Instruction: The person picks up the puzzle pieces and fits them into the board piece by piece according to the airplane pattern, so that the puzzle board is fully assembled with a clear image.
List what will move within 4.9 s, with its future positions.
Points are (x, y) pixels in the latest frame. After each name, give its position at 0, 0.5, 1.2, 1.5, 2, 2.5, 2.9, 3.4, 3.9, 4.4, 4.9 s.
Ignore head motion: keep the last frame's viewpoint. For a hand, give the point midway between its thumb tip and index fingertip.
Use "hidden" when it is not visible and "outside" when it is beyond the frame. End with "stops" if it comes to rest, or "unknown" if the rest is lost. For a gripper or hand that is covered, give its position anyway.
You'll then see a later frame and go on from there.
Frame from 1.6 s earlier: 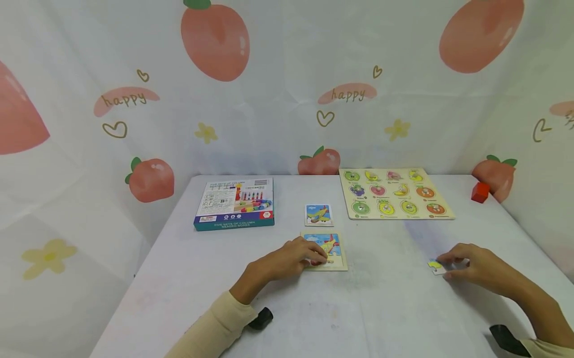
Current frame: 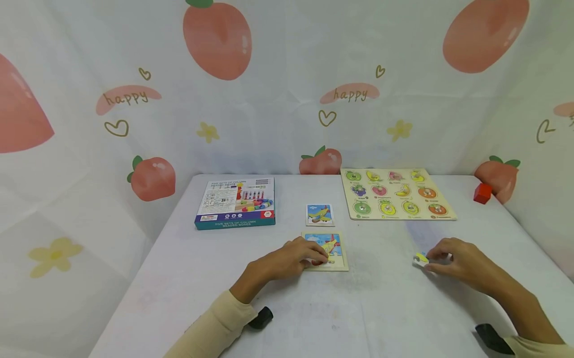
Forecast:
yellow and white jigsaw piece: (421, 260) (393, 257) (357, 259) (348, 258) (339, 260) stops
right hand: (425, 268) (396, 265) (361, 265) (351, 264) (342, 266) (340, 265) stops

